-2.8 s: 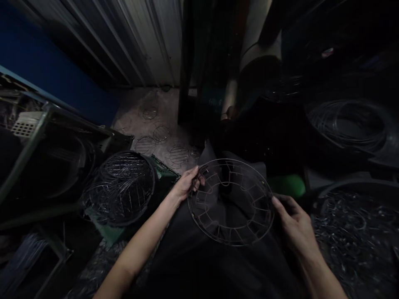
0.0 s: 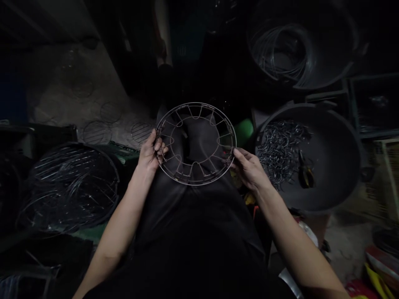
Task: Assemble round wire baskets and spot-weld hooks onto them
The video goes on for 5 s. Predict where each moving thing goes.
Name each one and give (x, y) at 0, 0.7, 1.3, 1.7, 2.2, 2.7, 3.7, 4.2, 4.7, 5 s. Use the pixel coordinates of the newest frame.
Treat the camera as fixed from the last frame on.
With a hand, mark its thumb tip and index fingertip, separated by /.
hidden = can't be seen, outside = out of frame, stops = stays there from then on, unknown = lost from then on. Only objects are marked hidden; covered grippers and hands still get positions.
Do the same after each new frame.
round wire basket frame: (196, 144) (202, 137) (189, 153) (191, 153) (192, 149) (185, 138) (193, 149) (190, 152) (194, 154) (196, 151)
left hand: (155, 129)/(158, 137) (143, 128)/(147, 142) (135, 137)/(143, 147) (144, 134)/(150, 143) (147, 133)/(151, 145) (120, 118)/(134, 129) (145, 129)/(150, 144) (149, 135)/(155, 140) (152, 135)/(156, 141) (156, 130)/(157, 141)
right hand: (233, 150)/(227, 149) (251, 144)/(239, 142) (245, 139)/(240, 125) (227, 129)/(221, 111) (230, 126)/(218, 123) (243, 133)/(242, 104) (235, 142)/(225, 131) (228, 151)/(225, 133) (224, 128)/(215, 123) (223, 124)/(216, 121)

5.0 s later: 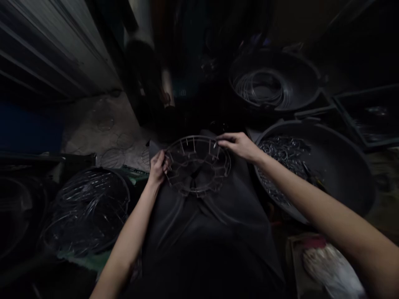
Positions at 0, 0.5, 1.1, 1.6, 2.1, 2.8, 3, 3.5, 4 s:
round wire basket frame: (197, 166) (198, 162) (191, 176) (180, 175) (179, 178) (183, 181) (184, 179) (188, 177) (188, 175)
left hand: (164, 150)/(165, 159) (165, 149)/(168, 154) (169, 152)/(175, 142) (149, 155)/(157, 150) (149, 161)/(155, 157) (159, 163)/(165, 159) (159, 160)/(166, 156) (166, 169)/(173, 165) (153, 161)/(159, 163)
right hand: (217, 143)/(212, 140) (214, 142)/(212, 141) (187, 150)/(182, 150) (217, 155)/(207, 152) (209, 159)/(203, 159) (194, 154)/(184, 142) (198, 152)/(193, 140) (204, 162)/(207, 166) (235, 147)/(224, 144)

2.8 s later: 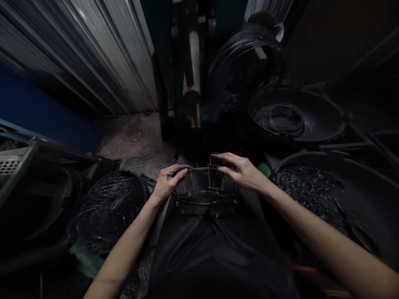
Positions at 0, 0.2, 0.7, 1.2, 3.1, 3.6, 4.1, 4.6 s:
round wire basket frame: (205, 189) (206, 187) (209, 187) (209, 187) hidden hidden (206, 197) (207, 188)
round wire grate: hidden hidden hidden hidden (106, 213) (107, 216) (94, 220) (206, 185)
left hand: (187, 170)/(191, 168) (188, 168)/(193, 166) (191, 177)/(196, 175) (181, 168)/(185, 172) (114, 225)/(113, 224) (108, 222)/(107, 222) (62, 211)/(62, 210) (185, 167)/(186, 166)
right hand: (217, 167)/(209, 156) (221, 166)/(217, 156) (226, 176)/(227, 181) (255, 167)/(244, 164) unknown

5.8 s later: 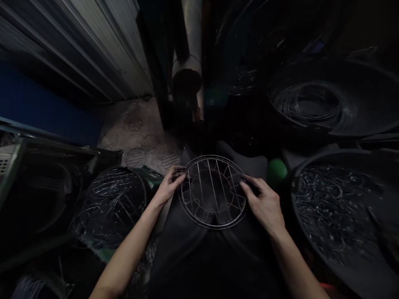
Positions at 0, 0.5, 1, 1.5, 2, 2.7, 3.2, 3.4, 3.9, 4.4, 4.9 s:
round wire basket frame: (213, 192) (211, 192) (216, 174) (217, 179) (219, 181) (219, 183) (213, 180) (214, 181) (199, 181) (212, 175) (220, 181)
round wire grate: (213, 192) (211, 192) (215, 189) (215, 187) (216, 190) (218, 193) (212, 192) (212, 191) (200, 191) (212, 187) (217, 195)
small wire hook: hidden hidden hidden hidden hidden (253, 206) (221, 174) (222, 179) (202, 166) (242, 154) (232, 176)
left hand: (185, 176)/(184, 171) (185, 184)/(181, 166) (179, 192)/(172, 173) (204, 190)/(199, 158) (203, 188)/(200, 158) (203, 186)/(206, 161) (202, 184)/(206, 161) (203, 185)/(206, 161) (192, 195)/(173, 163) (191, 183)/(168, 150) (213, 188)/(209, 154)
right hand: (241, 182)/(239, 175) (238, 183)/(239, 177) (246, 195)/(237, 189) (291, 196)/(295, 189) (312, 216)/(315, 215) (262, 211)/(260, 208) (221, 180)/(218, 175) (223, 186)/(223, 175) (210, 174)/(209, 170) (246, 166)/(249, 159) (235, 184)/(237, 182)

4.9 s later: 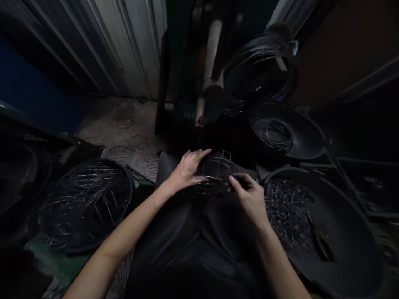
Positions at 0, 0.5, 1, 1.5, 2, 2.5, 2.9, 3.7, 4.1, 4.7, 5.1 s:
round wire basket frame: (218, 174) (212, 174) (210, 164) (207, 153) (205, 140) (204, 134) (204, 133) (203, 131) (197, 135) (202, 144) (202, 157)
round wire grate: (216, 184) (209, 183) (209, 171) (206, 159) (203, 145) (201, 140) (201, 139) (202, 138) (197, 140) (201, 147) (197, 158)
small wire hook: (228, 170) (215, 171) (218, 159) (210, 150) (207, 138) (206, 133) (206, 132) (205, 130) (202, 133) hidden hidden
left hand: (212, 179)/(213, 151) (199, 183)/(209, 156) (198, 171)/(206, 150) (194, 161)/(201, 142) (193, 151)/(196, 131) (193, 146)/(193, 127) (194, 144)/(193, 126) (192, 146)/(187, 125) (182, 146)/(179, 132) (190, 163)/(202, 159) (206, 182)/(216, 180)
right hand: (231, 176)/(231, 176) (216, 177)/(217, 179) (217, 166)/(217, 170) (210, 155)/(210, 158) (206, 146)/(206, 145) (206, 141)/(205, 139) (206, 139)/(205, 138) (230, 152)/(235, 146) (268, 206)/(268, 207) (279, 193)/(280, 194) (258, 184)/(260, 182)

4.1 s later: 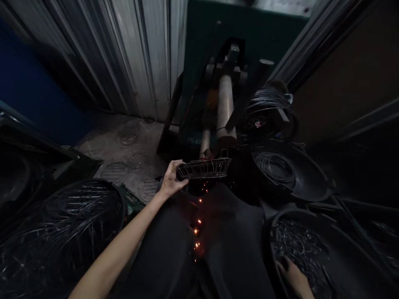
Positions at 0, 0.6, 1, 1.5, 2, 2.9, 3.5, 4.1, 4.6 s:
round wire basket frame: (203, 169) (209, 182) (209, 197) (225, 234) (233, 240) (213, 215) (220, 216) stops
round wire grate: (203, 174) (208, 186) (204, 198) (220, 240) (224, 248) (212, 226) (219, 228) stops
small wire hook: hidden hidden (271, 226) (276, 248) (275, 252) (241, 225) (228, 215) (201, 209) (229, 214)
left hand: (187, 178)/(185, 164) (196, 201)/(209, 201) (213, 228)/(224, 229) outside (251, 296)/(246, 264) (197, 225)/(193, 197) (211, 222)/(203, 193) (208, 221)/(198, 200) (209, 222)/(204, 201)
right hand: (278, 258)/(278, 258) (291, 246)/(292, 246) (268, 232)/(270, 229) (276, 254)/(284, 255) (276, 257)/(283, 260) (250, 236)/(251, 231) (231, 221)/(232, 218) (215, 216)/(213, 221) (228, 220)/(233, 210)

